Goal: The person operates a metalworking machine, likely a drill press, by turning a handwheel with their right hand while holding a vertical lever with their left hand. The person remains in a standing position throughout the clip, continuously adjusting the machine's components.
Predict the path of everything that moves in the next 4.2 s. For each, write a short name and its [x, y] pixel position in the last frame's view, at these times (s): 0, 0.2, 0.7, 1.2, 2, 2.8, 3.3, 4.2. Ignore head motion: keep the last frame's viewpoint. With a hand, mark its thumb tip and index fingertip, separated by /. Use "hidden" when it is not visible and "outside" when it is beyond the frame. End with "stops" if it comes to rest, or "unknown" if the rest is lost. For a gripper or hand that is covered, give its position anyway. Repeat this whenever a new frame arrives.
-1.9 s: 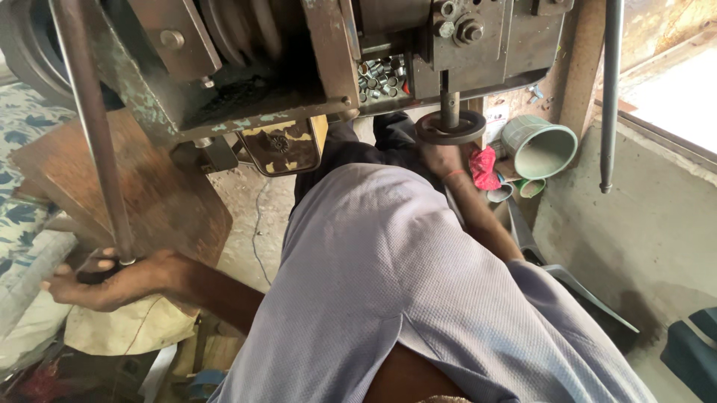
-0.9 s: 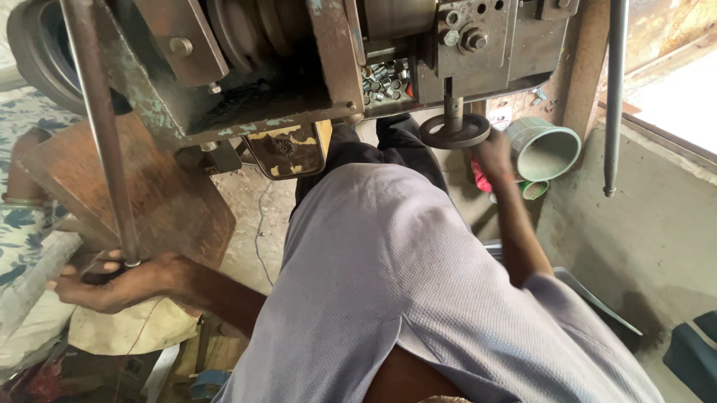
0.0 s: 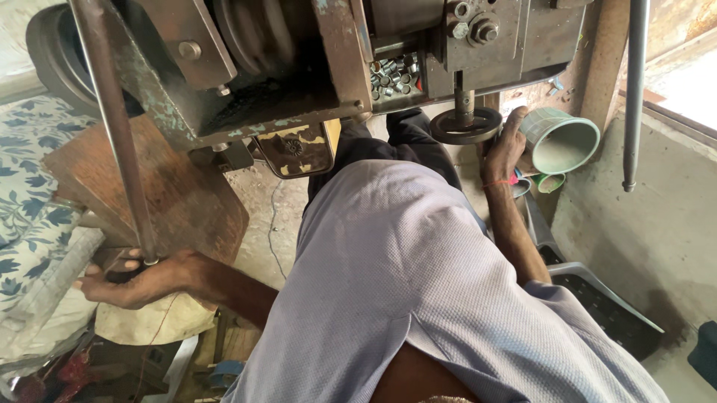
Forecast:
long steel lever with black knob: [119, 134] [120, 135] [117, 135] [123, 134] [124, 136] [122, 136] [134, 138] [125, 135]
left hand: [80, 286]/[101, 266] [83, 284]/[98, 264] [77, 282]/[96, 262] [80, 287]/[90, 263] [85, 287]/[91, 260] [82, 286]/[98, 262] [143, 252]/[101, 279] [84, 287]/[94, 264]
right hand: [524, 111]/[484, 134] [456, 134]/[453, 151] [436, 152]/[436, 147] [456, 150]/[450, 148] [529, 113]/[488, 124] [455, 123]/[456, 122] [464, 129]/[456, 125] [523, 118]/[485, 126]

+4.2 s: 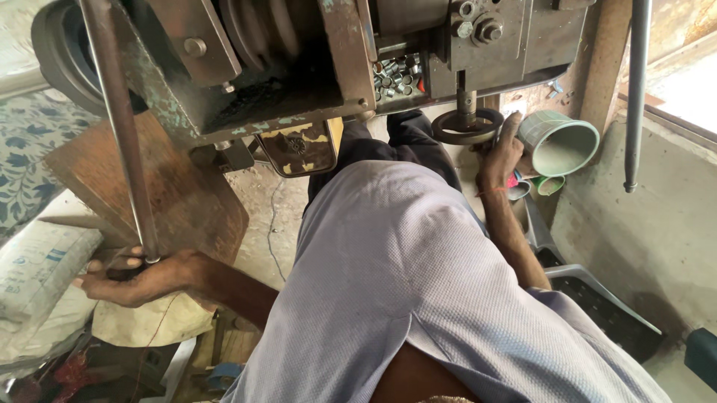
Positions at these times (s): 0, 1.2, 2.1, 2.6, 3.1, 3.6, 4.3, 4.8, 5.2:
left hand: [81, 287]/[91, 263] [80, 290]/[94, 264] [82, 283]/[99, 260] [85, 286]/[86, 261] [84, 284]/[100, 264] [91, 285]/[113, 263] [83, 289]/[81, 261] [85, 289]/[96, 263] [84, 289]/[99, 263]
right hand: [520, 119]/[483, 127] [434, 156]/[438, 164] [468, 136]/[452, 143] [527, 113]/[485, 124] [425, 137]/[431, 136] [450, 135]/[448, 133] [439, 146]/[436, 150] [525, 114]/[487, 128] [453, 136]/[450, 145]

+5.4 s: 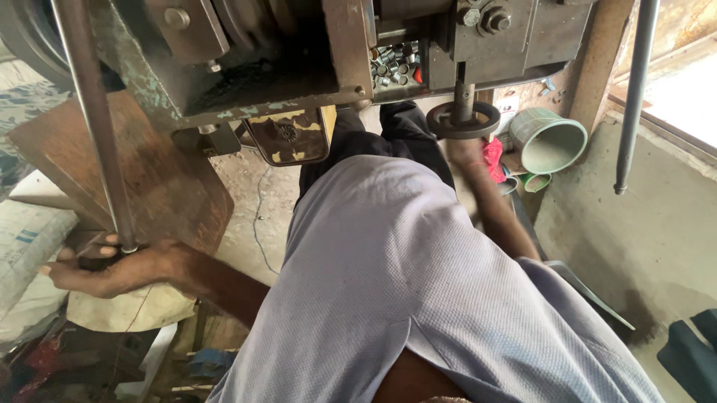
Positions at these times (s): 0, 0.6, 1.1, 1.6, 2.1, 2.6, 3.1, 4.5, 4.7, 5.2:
left hand: [52, 273]/[75, 250] [58, 276]/[65, 247] [52, 275]/[61, 247] [57, 277]/[55, 250] [54, 275]/[71, 246] [60, 278]/[75, 249] [52, 270]/[67, 246] [45, 273]/[74, 252] stops
right hand: [441, 120]/[442, 115] [459, 129]/[455, 120] [433, 133]/[433, 136] [524, 108]/[483, 115] [444, 132]/[437, 143] [429, 138]/[427, 133] [469, 141]/[457, 141] [431, 124]/[435, 119] [480, 143]/[470, 139] [419, 128]/[427, 132]

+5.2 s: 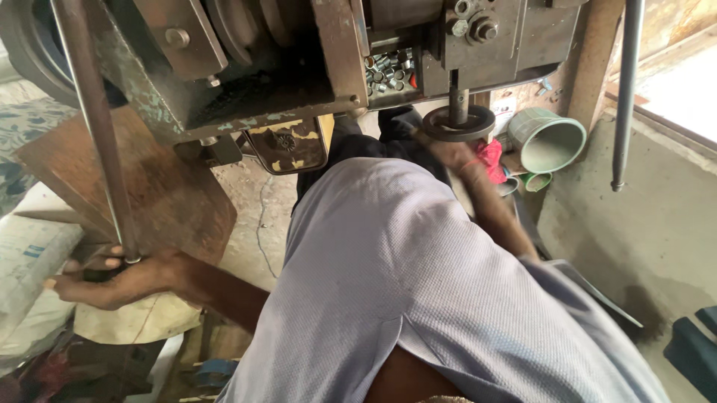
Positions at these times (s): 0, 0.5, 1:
left hand: [49, 289]/[78, 264] [64, 287]/[80, 261] [62, 285]/[78, 259]
right hand: [418, 135]/[426, 138] [440, 146]/[437, 151] [522, 113]/[480, 122]

